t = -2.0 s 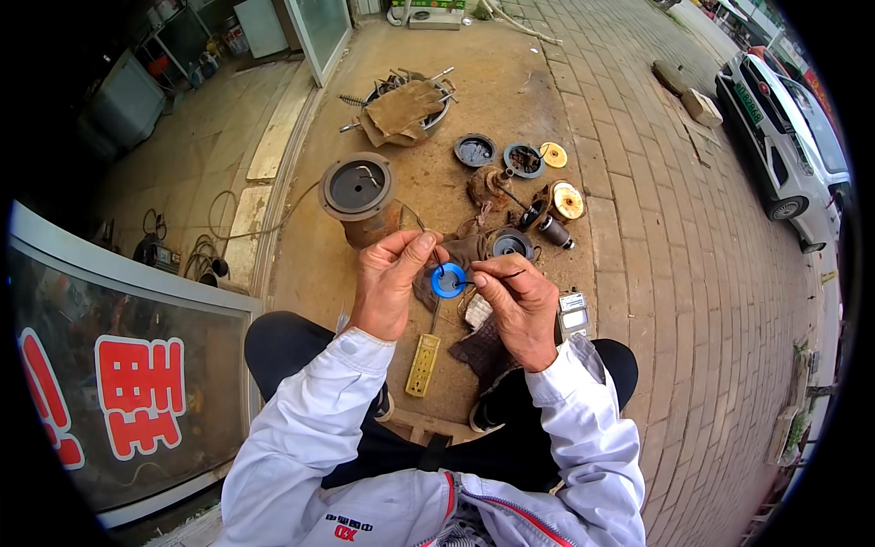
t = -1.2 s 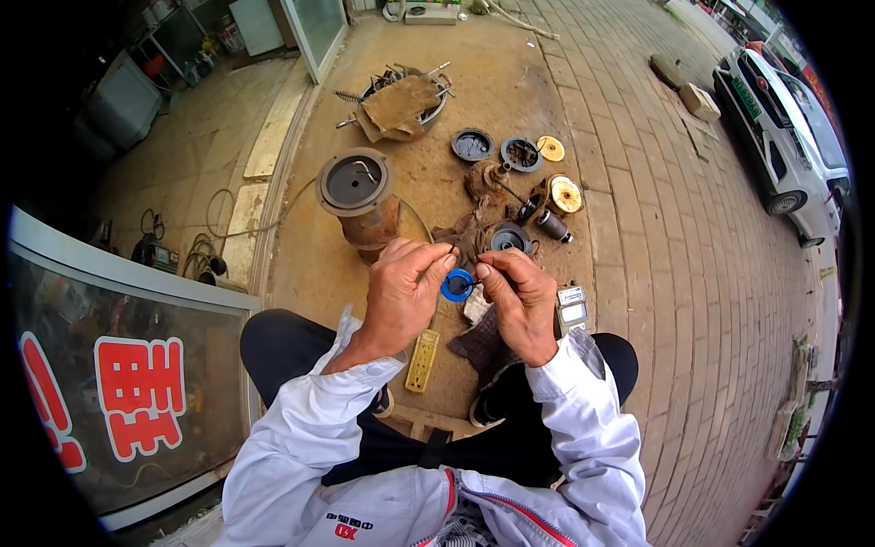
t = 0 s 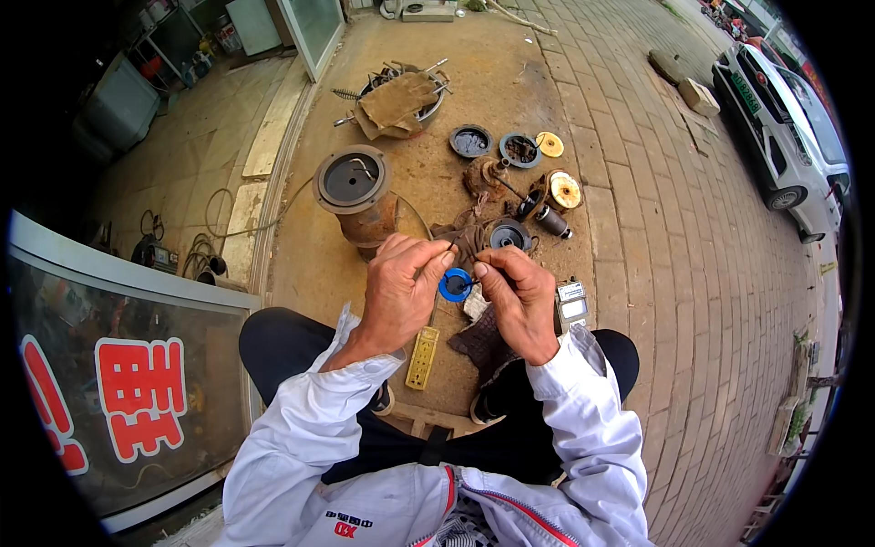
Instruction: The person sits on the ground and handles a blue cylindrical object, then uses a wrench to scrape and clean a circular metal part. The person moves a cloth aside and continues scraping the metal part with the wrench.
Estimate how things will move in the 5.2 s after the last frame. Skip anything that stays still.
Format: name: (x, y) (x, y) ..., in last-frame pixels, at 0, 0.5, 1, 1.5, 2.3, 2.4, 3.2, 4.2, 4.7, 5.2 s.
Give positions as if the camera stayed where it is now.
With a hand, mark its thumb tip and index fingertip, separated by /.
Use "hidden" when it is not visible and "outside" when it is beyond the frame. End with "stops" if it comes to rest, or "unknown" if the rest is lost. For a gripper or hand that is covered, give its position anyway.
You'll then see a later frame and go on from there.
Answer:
blue cylindrical capacitor: (455, 284) (453, 281) (446, 295) (437, 296) (423, 298) (421, 298) (413, 292) (331, 153) (343, 177) (343, 177)
left hand: (449, 259)/(446, 249) (439, 249)/(446, 249) (442, 283)/(444, 273) (449, 303)/(452, 293) (449, 300)/(449, 293) (449, 298)/(449, 292) (445, 297)/(444, 291) (320, 133)/(323, 139) (310, 174)/(307, 175) (294, 182)/(292, 180)
right hand: (478, 269)/(478, 260) (489, 254)/(482, 250) (458, 291)/(464, 250) (467, 302)/(469, 296) (475, 289)/(479, 289) (477, 288)/(481, 288) (478, 294)/(469, 279) (493, 268)/(496, 255) (490, 273)/(490, 258) (488, 304)/(492, 297)

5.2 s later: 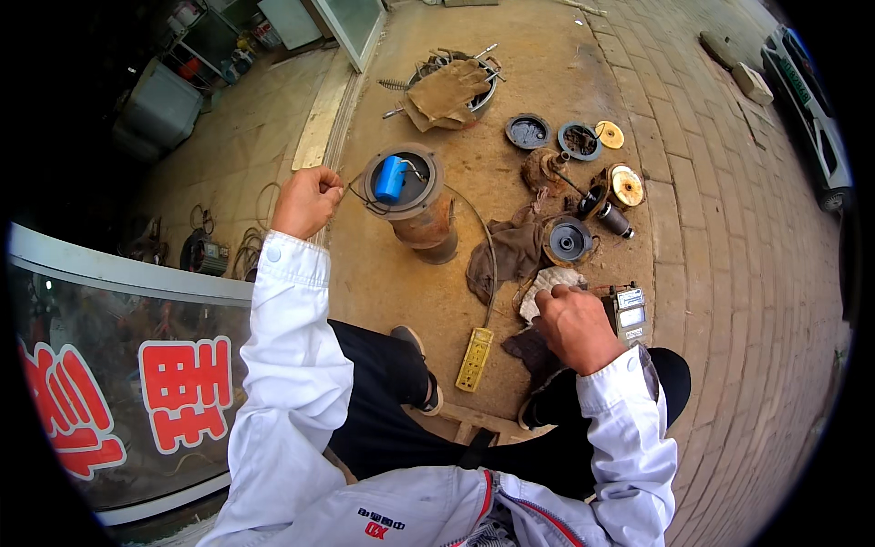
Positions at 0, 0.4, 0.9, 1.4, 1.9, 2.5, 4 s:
left hand: (336, 190)/(333, 187) (351, 220)/(355, 207) (350, 208)/(351, 206) (348, 204)/(350, 204) (296, 247)/(296, 242) (311, 269)/(311, 264) (486, 365)/(461, 347)
right hand: (543, 319)/(547, 311) (531, 317)/(533, 310) (510, 336)/(513, 331) (507, 363)/(510, 359) (497, 351)/(500, 350) (418, 324)/(416, 315) (659, 310)/(665, 293)

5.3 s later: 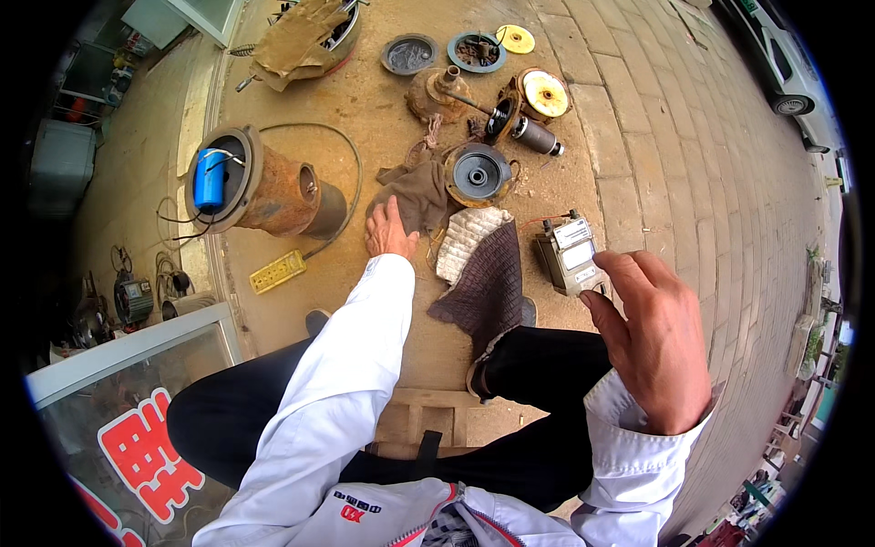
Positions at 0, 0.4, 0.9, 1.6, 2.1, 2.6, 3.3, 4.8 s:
brown rag: (414, 198) (418, 196) (404, 319) stops
left hand: (412, 234)/(391, 197) (399, 208)/(393, 198) (384, 313)/(378, 308) (571, 260)/(592, 248) (565, 281)/(591, 232) (562, 264)/(574, 224) (580, 276)/(587, 265) (213, 271)/(174, 223)
right hand: (602, 302)/(610, 269) (619, 302)/(629, 265) (630, 276)/(649, 272) (657, 295)/(678, 268) (660, 293)/(679, 262) (685, 272)/(703, 251) (682, 267)/(700, 247) (592, 249)/(606, 226)

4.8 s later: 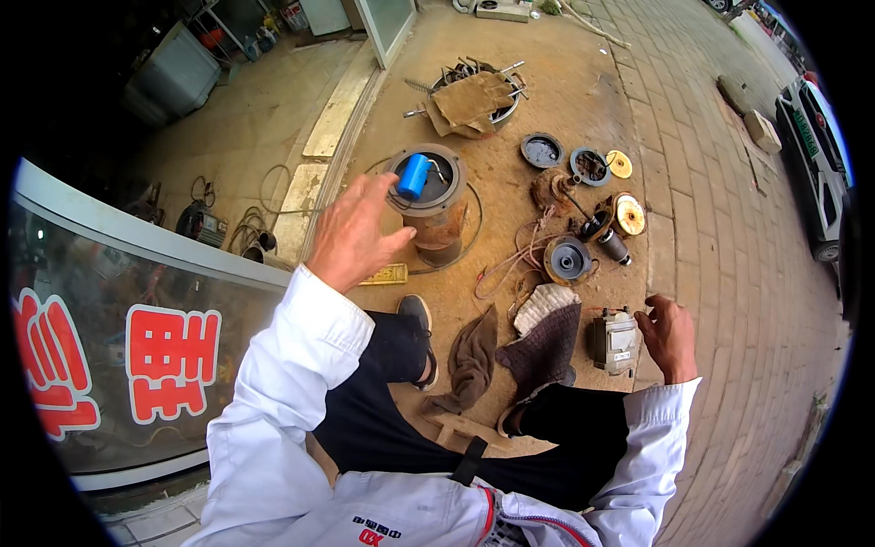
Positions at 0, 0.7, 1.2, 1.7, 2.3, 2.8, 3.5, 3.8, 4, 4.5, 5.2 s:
blue cylindrical capacitor: (413, 175) (413, 175) (414, 170) (419, 154) (535, 256) (544, 265) (426, 156) (389, 155) (401, 154) (408, 176) (413, 176)
left hand: (407, 237)/(395, 188) (402, 200)/(396, 185) (402, 189)/(400, 188) (353, 115)/(368, 125) (472, 162)/(488, 182) (490, 180)/(507, 194) (382, 121)/(396, 133) (367, 130)/(377, 140) (370, 131)/(383, 140) (396, 179)/(393, 190) (520, 233)/(517, 226)
right hand: (639, 317)/(649, 305) (633, 322)/(641, 309) (631, 324)/(638, 310) (623, 318)/(630, 300) (540, 299)/(539, 251) (536, 303)/(544, 259) (555, 298)/(573, 258) (564, 305)/(577, 269) (567, 304)/(578, 271) (568, 311)/(578, 282) (568, 347)/(572, 321)

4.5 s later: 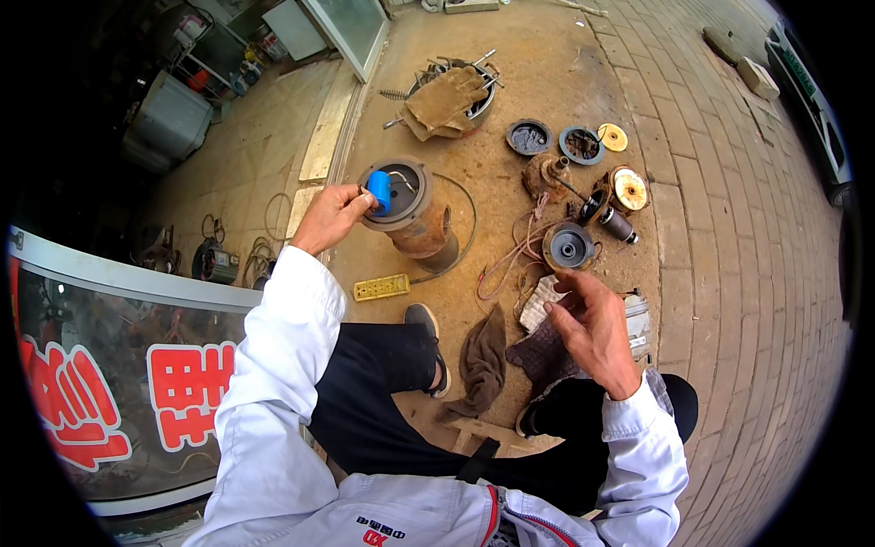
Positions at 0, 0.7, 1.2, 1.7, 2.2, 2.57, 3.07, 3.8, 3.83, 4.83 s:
dark quilted cloth with white lining: (543, 342) (543, 342) (543, 342) (543, 342) (543, 342) (543, 342) (543, 342) (563, 320) (572, 314) (670, 298)
round black metal cover: (529, 137) (529, 137) (529, 137) (526, 138) (510, 138) (496, 163) (497, 315) (483, 339) (487, 341) (522, 358)
left hand: (368, 197)/(369, 208) (499, 232)/(496, 225) (511, 166)/(508, 174) (513, 151)/(509, 158) (495, 145)/(491, 148) (477, 166)/(474, 171) (476, 319)/(474, 322) (465, 344)/(460, 350) (467, 346)/(462, 352) (485, 364)/(465, 341)
right hand: (552, 310)/(562, 277) (555, 349)/(558, 320) (624, 340)/(622, 298) (636, 319)/(632, 285) (638, 323)/(635, 287) (630, 333)/(627, 288) (655, 323)/(664, 316) (587, 325)/(593, 320) (596, 313)/(599, 309) (713, 320)/(718, 300)

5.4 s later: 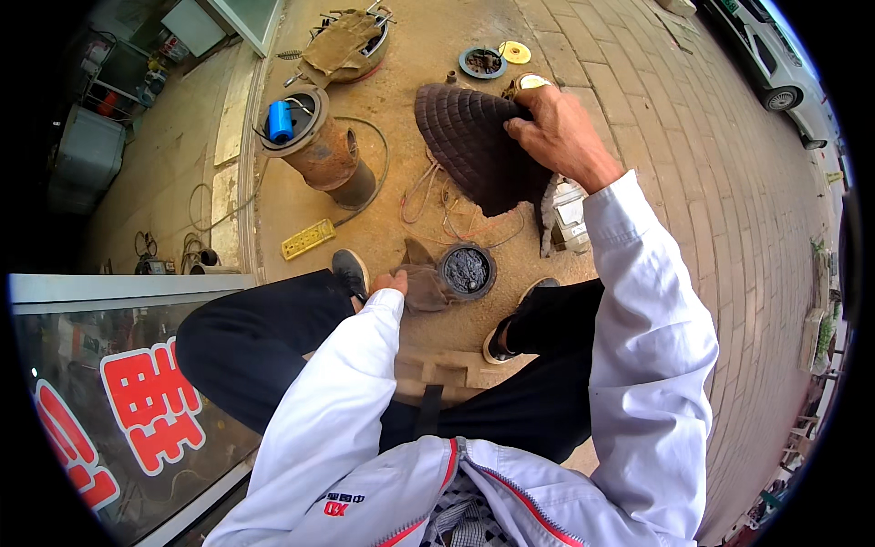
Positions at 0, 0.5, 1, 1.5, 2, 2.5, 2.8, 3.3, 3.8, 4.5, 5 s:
brown rag: (420, 280) (395, 193) (414, 176) stops
dark quilted cloth with white lining: (481, 148) (420, 140) stops
pair of tan work gloves: (339, 48) (339, 48) (339, 48) (339, 48) (339, 48) (336, 46) (369, 39) (422, 60) (371, 41) stops
flat steel wrench: hidden hidden hidden hidden hidden hidden (351, 44) (351, 44) (356, 46) (378, 21) (361, 33)
left hand: (403, 271)/(387, 280) (370, 184)/(362, 178) (398, 201)/(409, 164) (340, 250)/(334, 220) (310, 229)/(306, 211) (316, 211)/(314, 185) (320, 223)/(320, 189) (325, 231)/(326, 188) (311, 215)/(314, 187) (311, 211)/(310, 180) (322, 223)/(322, 181)
right hand: (518, 124)/(526, 119) (534, 65)/(541, 54) (566, 97)/(569, 88) (442, 98)/(448, 99) (352, 69)/(366, 76) (353, 67)/(359, 70) (395, 47)/(396, 43) (445, 65)/(459, 53) (352, 72)/(352, 67) (382, 36)/(389, 44) (384, 48)/(374, 53)

